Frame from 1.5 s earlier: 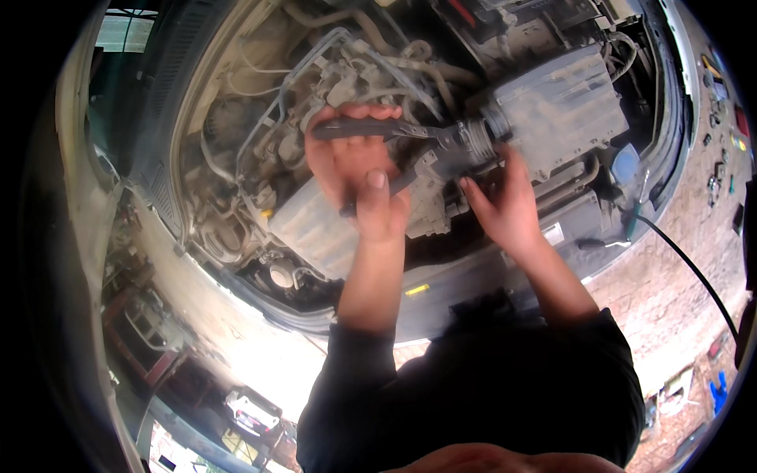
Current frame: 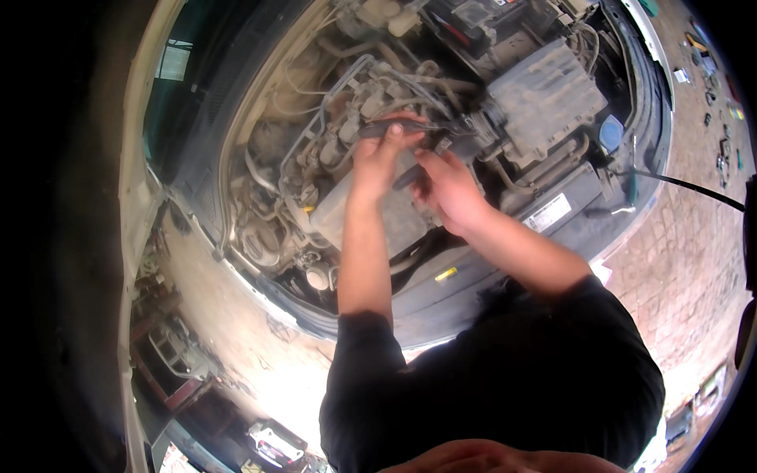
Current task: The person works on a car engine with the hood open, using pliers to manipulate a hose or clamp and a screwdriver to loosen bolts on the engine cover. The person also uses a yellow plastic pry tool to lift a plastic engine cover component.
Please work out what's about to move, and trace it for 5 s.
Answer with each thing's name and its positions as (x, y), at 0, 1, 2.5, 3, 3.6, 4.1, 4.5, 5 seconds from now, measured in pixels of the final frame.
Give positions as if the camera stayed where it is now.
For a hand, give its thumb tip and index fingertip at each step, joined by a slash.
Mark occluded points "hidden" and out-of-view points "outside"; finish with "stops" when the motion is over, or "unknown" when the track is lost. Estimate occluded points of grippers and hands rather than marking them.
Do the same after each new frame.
dark-handled pliers: (416, 132) (475, 286) (486, 287) stops
teal-handled screwdriver with attached ratchet: (632, 190) (632, 190) (614, 262) (450, 162) (428, 95) (438, 85) (446, 90) (448, 96)
left hand: (396, 123)/(408, 112) (471, 291)/(472, 274) (618, 276)/(609, 248) (460, 170)/(435, 162) (436, 102)/(422, 92) (447, 105)/(436, 93) (453, 107)/(441, 97) (456, 102)/(441, 98)
right hand: (418, 151)/(418, 160) (475, 322)/(476, 306) (611, 246)/(614, 249) (517, 118)/(518, 111) (421, 55)/(420, 53) (451, 66)/(446, 60) (433, 45)/(434, 41) (444, 8)/(440, 8)

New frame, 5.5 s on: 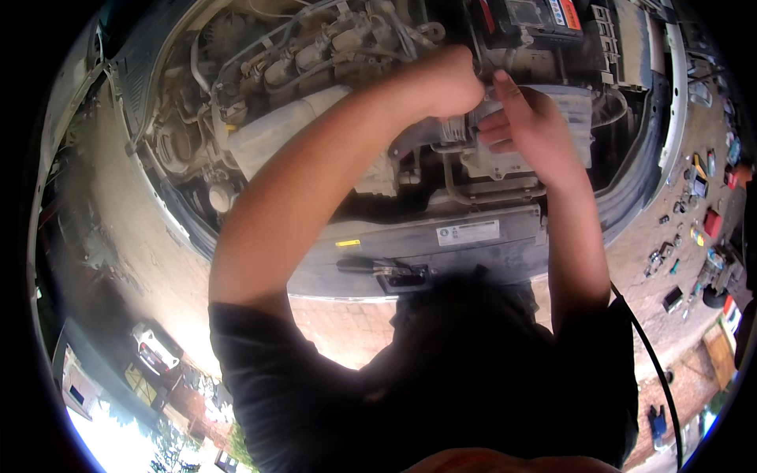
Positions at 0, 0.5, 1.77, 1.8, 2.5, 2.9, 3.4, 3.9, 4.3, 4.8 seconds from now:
teal-handled screwdriver with attached ratchet: (486, 95) (482, 91) (502, 91) (505, 92) (506, 94) (496, 87) (498, 77) (507, 95) (508, 100) (490, 97)
left hand: (486, 90)/(477, 92) (540, 145)/(486, 85) (413, 262)/(410, 250) (414, 263)/(411, 250) (414, 268)/(412, 254) (407, 259)/(407, 250) (414, 272)/(410, 257) (416, 274)/(410, 256) (412, 264)/(408, 252) (413, 263)/(412, 254)
right hand: (499, 72)/(491, 107) (490, 79)/(514, 85) (506, 109)/(506, 85) (511, 112)/(509, 86) (515, 110)/(509, 83) (499, 94)/(504, 77) (510, 79)/(500, 63) (519, 99)/(511, 84) (513, 110)/(517, 97) (497, 112)/(492, 88)

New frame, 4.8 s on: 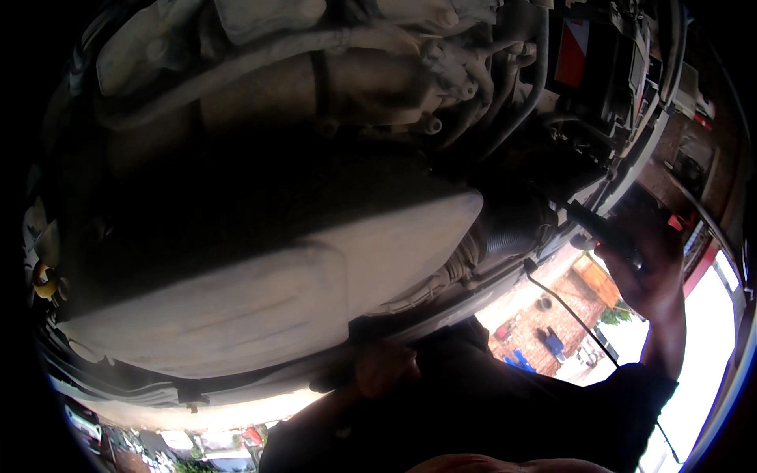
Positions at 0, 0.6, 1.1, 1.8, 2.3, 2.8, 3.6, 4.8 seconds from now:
teal-handled screwdriver with attached ratchet: (595, 226) (599, 225) (600, 206) (635, 271) (552, 284) (550, 260) (531, 324) (465, 312)
left hand: (405, 355)/(410, 352) (506, 292)/(476, 242) (489, 238)/(483, 232) (488, 244)/(479, 234) (305, 387)/(275, 407) (279, 367)/(249, 376) (369, 336)/(364, 326) (354, 349)/(352, 343)
right hand: (600, 251)/(611, 227) (594, 235)/(610, 204) (585, 201)/(610, 177) (643, 266)/(656, 243) (559, 281)/(574, 260) (556, 258)/(567, 240) (538, 320)/(548, 299) (461, 302)/(460, 305)

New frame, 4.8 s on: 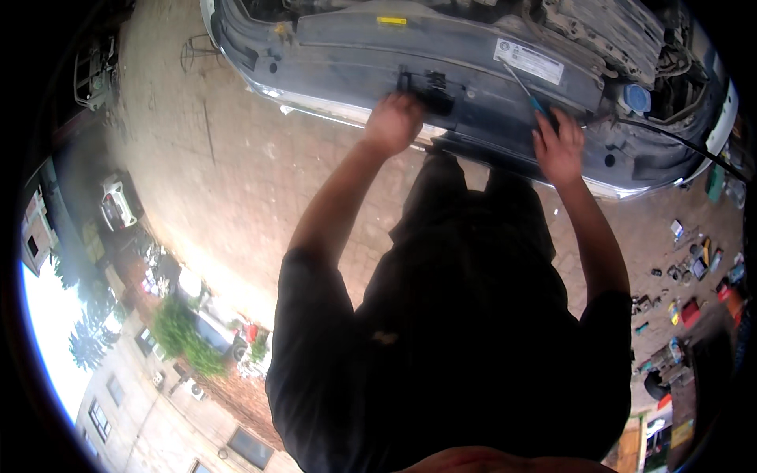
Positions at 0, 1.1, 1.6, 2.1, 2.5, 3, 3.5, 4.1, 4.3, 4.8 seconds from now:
left hand: (416, 117)/(419, 105) (444, 137)/(444, 101) (448, 141)/(446, 101) (440, 139)/(441, 98) (438, 137)/(438, 108) (457, 136)/(441, 120) (441, 141)/(432, 113) (445, 130)/(431, 104) (446, 127)/(433, 105) (434, 138)/(440, 116)
right hand: (541, 130)/(537, 110) (415, 187)/(424, 179) (411, 189)/(418, 185) (411, 187)/(419, 180) (410, 183)/(418, 178) (410, 182)/(418, 176) (413, 181)/(422, 175) (411, 178)/(420, 172) (416, 172)/(424, 165) (444, 124)/(449, 114)

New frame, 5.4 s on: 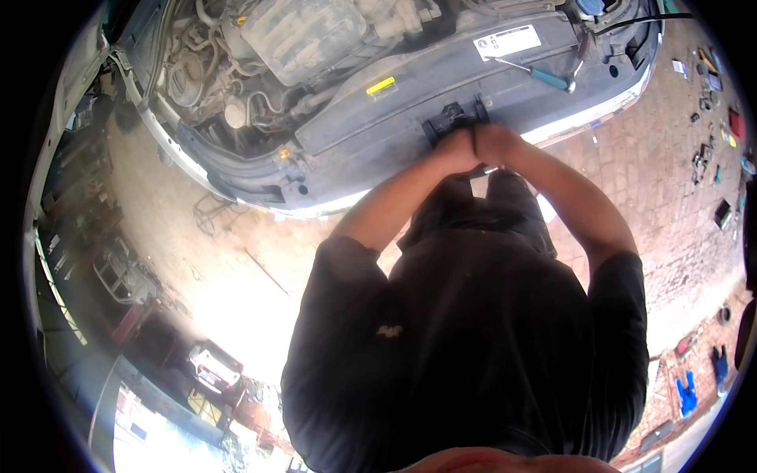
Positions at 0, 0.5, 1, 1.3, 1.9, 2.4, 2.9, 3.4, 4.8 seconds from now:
left hand: (492, 152)/(485, 144) (476, 132)/(470, 138) (475, 135)/(466, 136) (474, 138)/(468, 135) (479, 141)/(477, 149) (467, 125)/(479, 134) (477, 142)/(475, 150) (481, 144)/(470, 142) (458, 133)/(457, 130)
right hand: (482, 147)/(482, 145) (493, 152)/(489, 140) (486, 147)/(482, 131) (474, 147)/(469, 142) (455, 133)/(460, 151) (470, 113)/(454, 136) (466, 111)/(467, 144) (458, 113)/(452, 140) (470, 115)/(466, 149)

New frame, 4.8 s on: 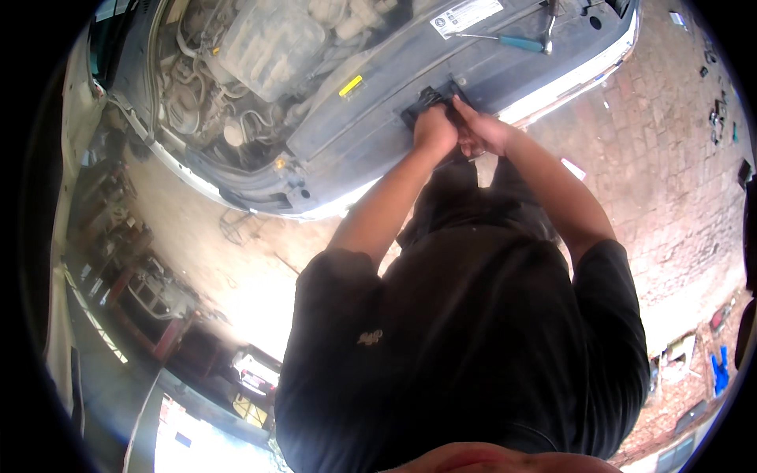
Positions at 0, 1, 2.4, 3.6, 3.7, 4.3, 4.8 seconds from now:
left hand: (446, 116)/(447, 113) (460, 120)/(457, 124) (437, 138)/(431, 139) (430, 127)/(431, 118) (423, 124)/(426, 114) (308, 170)/(308, 161) (304, 160)/(299, 155)
right hand: (453, 97)/(455, 132) (467, 115)/(468, 133) (530, 128)/(521, 139) (486, 144)/(481, 150) (481, 147)/(476, 151) (499, 151)/(497, 147) (514, 155)/(513, 145)

